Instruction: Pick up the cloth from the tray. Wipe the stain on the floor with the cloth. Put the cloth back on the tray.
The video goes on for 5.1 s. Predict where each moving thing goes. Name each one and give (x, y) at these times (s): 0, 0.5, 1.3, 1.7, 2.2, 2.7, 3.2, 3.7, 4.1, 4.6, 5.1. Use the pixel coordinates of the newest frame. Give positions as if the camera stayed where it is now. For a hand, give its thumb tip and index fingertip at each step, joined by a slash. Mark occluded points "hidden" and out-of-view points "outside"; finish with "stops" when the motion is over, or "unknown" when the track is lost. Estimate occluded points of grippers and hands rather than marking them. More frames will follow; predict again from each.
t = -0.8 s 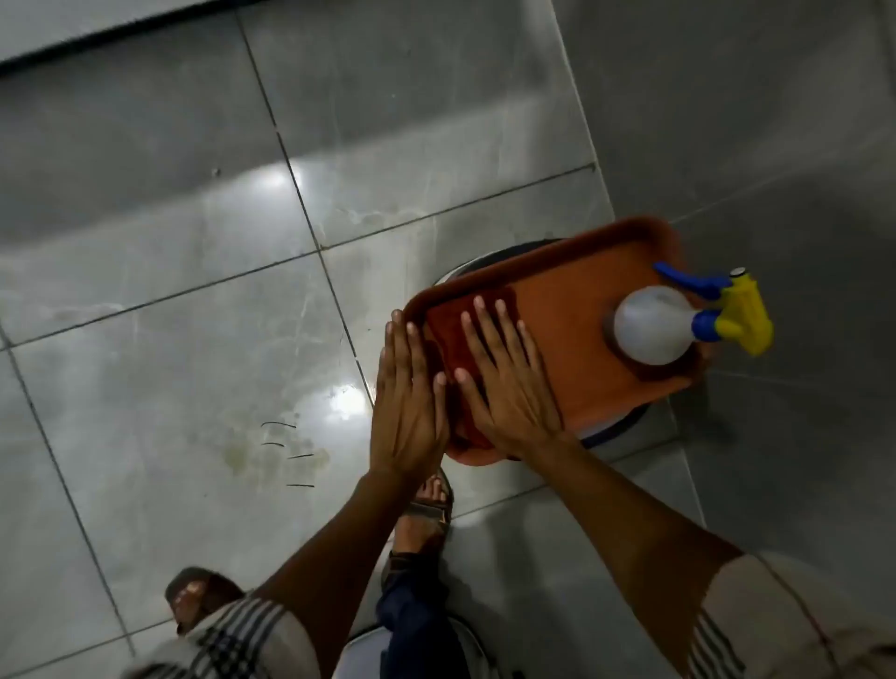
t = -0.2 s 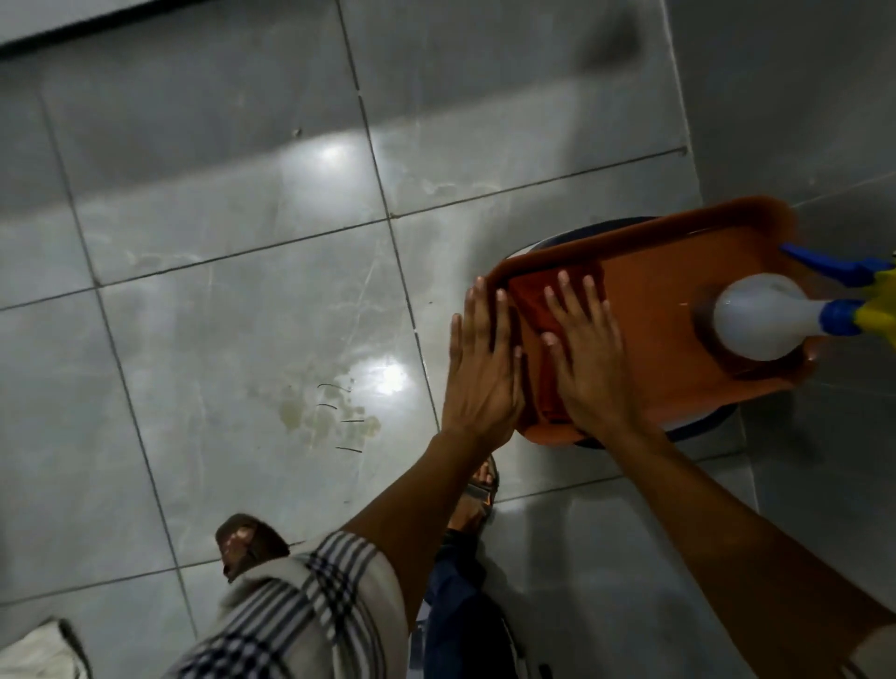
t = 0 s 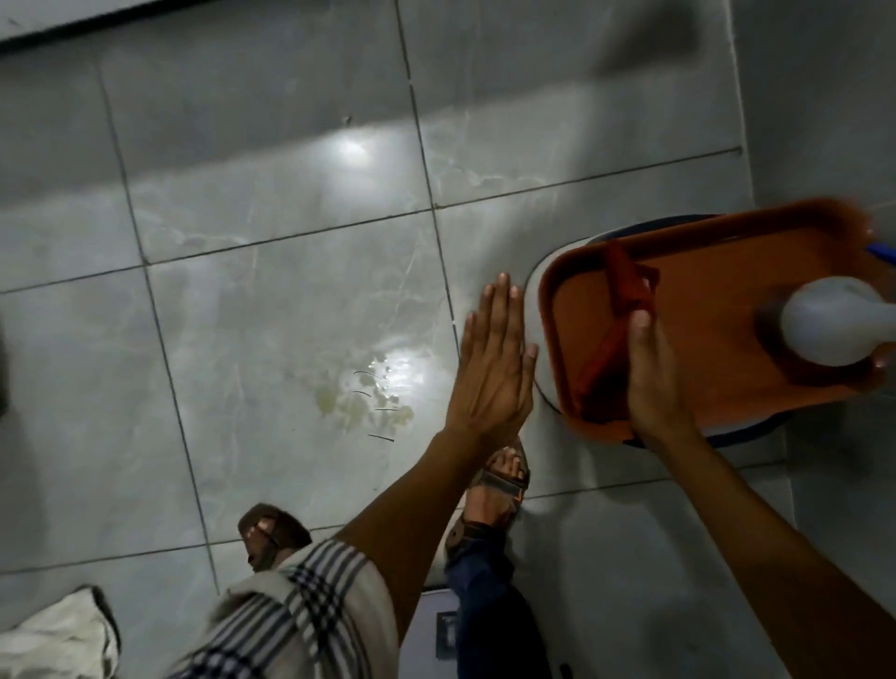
folded red cloth: (620, 330) (409, 417) (386, 433) (336, 412) (319, 373) (373, 365) (356, 377) (389, 379) (355, 428) (434, 482) (678, 339)
left hand: (525, 344)/(504, 289) (309, 424)/(287, 389) (282, 402)/(264, 374) (277, 402)/(264, 373) (272, 402)/(260, 374) (273, 404)/(259, 375) (274, 404)/(261, 374) (275, 406)/(262, 374) (269, 410)/(261, 380) (290, 470)/(286, 431) (588, 357)/(566, 293)
right hand: (636, 307)/(638, 269) (402, 408)/(423, 381) (363, 440)/(370, 407) (312, 420)/(317, 384) (297, 376)/(305, 343) (349, 363)/(368, 332) (334, 379)/(347, 345) (368, 375)/(387, 342) (342, 434)/(340, 407) (438, 470)/(427, 425) (671, 331)/(684, 282)

